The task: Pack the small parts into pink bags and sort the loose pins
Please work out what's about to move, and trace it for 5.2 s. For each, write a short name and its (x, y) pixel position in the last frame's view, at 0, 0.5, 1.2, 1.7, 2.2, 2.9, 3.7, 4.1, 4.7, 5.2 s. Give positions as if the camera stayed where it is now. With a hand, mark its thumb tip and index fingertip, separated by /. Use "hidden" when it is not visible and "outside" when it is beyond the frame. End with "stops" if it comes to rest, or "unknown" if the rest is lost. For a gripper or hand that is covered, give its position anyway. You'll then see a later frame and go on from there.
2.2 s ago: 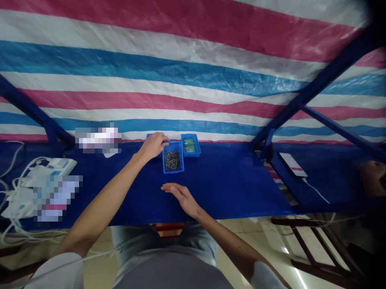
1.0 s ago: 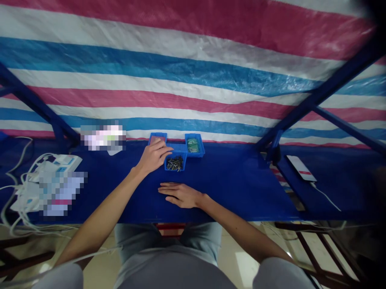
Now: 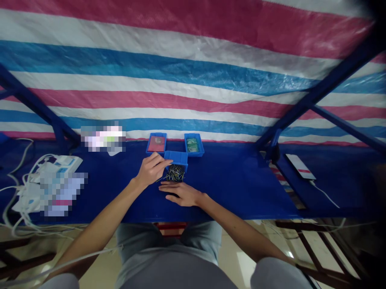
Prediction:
blue plastic pin tray: (176, 162) (175, 166) (174, 160) (174, 138) (175, 145) stops
left hand: (167, 164)/(173, 161) (164, 171)/(172, 169) (162, 165)/(168, 162) (169, 124)/(170, 123) (174, 134)/(174, 132) (172, 145)/(171, 139) (164, 158)/(165, 151) (170, 192)/(168, 162) (180, 186)/(178, 162) (182, 183)/(182, 160)
right hand: (167, 199)/(157, 190) (167, 200)/(158, 191) (167, 200)/(158, 191) (167, 200)/(158, 191) (167, 200)/(158, 190) (196, 157)/(199, 149) (195, 166)/(202, 153) (177, 188)/(183, 160) (175, 167)/(176, 159) (175, 164)/(178, 156)

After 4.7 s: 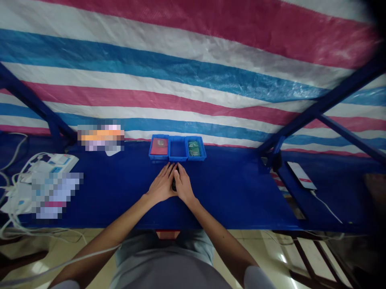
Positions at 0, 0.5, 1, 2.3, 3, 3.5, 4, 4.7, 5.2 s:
left hand: (180, 190)/(179, 165) (182, 188)/(183, 164) (182, 185)/(185, 165) (167, 187)/(166, 170) (165, 197)/(161, 171) (178, 189)/(173, 169) (176, 183)/(174, 168) (172, 162)/(173, 163) (173, 167)/(175, 168)
right hand: (175, 171)/(176, 162) (175, 168)/(179, 159) (179, 166)/(181, 159) (189, 188)/(185, 189) (188, 188)/(186, 191) (185, 185)/(183, 187) (186, 178)/(184, 179) (175, 162)/(171, 163) (175, 164)/(177, 171)

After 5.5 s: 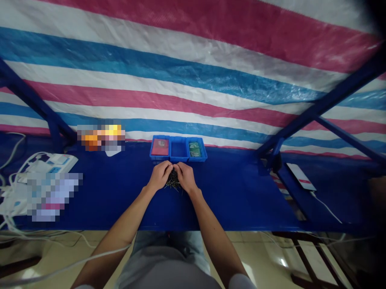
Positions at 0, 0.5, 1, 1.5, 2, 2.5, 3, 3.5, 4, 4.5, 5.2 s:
right hand: (175, 165)/(175, 172) (175, 166)/(170, 166) (176, 166)/(170, 166) (176, 166)/(175, 172) (175, 165)/(175, 173) (175, 167)/(172, 167) (176, 166)/(172, 167) (176, 165)/(174, 171) (176, 164)/(176, 174) (175, 166)/(174, 170) (175, 166)/(172, 167)

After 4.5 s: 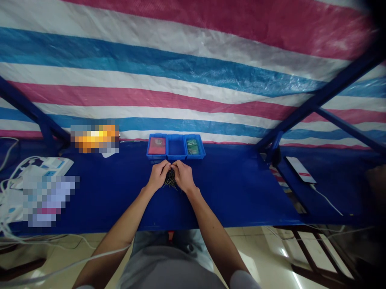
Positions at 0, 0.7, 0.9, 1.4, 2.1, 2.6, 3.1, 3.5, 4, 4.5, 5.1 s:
left hand: (170, 164)/(169, 171) (169, 164)/(168, 171) (169, 164)/(169, 171) (171, 165)/(170, 172) (171, 164)/(170, 170) (171, 165)/(170, 170) (169, 164)/(169, 171) (168, 162)/(167, 171) (169, 162)/(167, 171) (169, 163)/(169, 168) (163, 159)/(166, 162)
right hand: (173, 165)/(171, 169) (172, 165)/(169, 167) (173, 165)/(170, 168) (173, 163)/(174, 173) (173, 163)/(175, 173) (174, 165)/(170, 168) (172, 164)/(173, 172) (174, 165)/(169, 167) (175, 165)/(172, 166) (176, 164)/(174, 167) (186, 152)/(184, 152)

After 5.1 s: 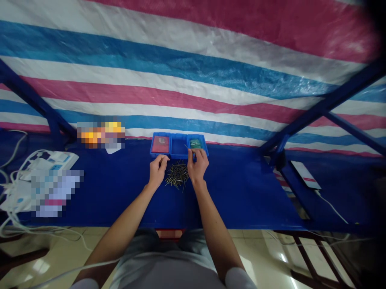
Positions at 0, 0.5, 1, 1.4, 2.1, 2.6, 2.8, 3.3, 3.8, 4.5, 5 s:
left hand: (167, 157)/(169, 161) (169, 158)/(171, 161) (171, 159)/(171, 160) (170, 158)/(172, 160) (176, 164)/(175, 166) (174, 162)/(174, 168) (175, 163)/(174, 169) (175, 164)/(175, 169) (173, 164)/(172, 170) stops
right hand: (190, 151)/(188, 151) (187, 170)/(184, 171) (186, 186)/(181, 187) (184, 172)/(180, 172) (179, 163)/(174, 160) (178, 164)/(173, 161) (178, 164)/(173, 163) (178, 164)/(177, 169) (176, 165)/(174, 163) (178, 163)/(178, 172) (177, 164)/(174, 164)

